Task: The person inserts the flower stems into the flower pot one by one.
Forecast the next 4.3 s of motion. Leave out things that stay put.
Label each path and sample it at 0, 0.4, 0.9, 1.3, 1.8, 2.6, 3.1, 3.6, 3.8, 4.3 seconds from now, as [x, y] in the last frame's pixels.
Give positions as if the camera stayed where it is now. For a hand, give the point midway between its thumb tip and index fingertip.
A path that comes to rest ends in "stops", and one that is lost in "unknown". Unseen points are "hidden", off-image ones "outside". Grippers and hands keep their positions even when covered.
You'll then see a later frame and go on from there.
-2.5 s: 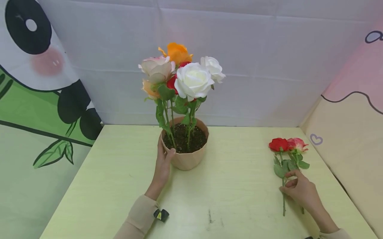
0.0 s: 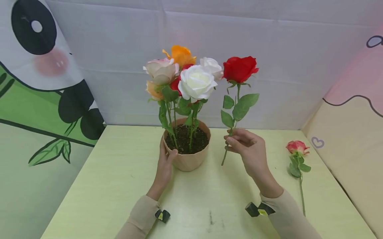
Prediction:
red artificial rose: [238, 100] [226, 91] [214, 100] [212, 103] [210, 105] [210, 107] [217, 109] stops
right hand: [221, 136] [206, 125] [200, 124] [197, 125] [195, 128] [195, 130] [200, 131] [206, 131] [214, 132] [251, 143]

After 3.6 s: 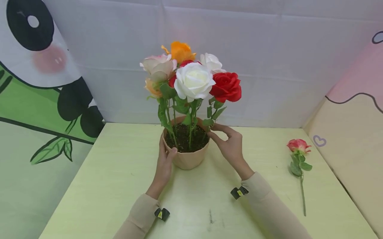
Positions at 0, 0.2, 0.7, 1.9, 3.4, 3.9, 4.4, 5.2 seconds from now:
coral pink artificial rose: [300, 163] [300, 163] [300, 163] [300, 163] [278, 119] [243, 107] [221, 98] [212, 105]
right hand: [204, 129] [212, 129] [251, 141] [293, 186] [250, 153] [216, 143] [201, 127] [195, 131]

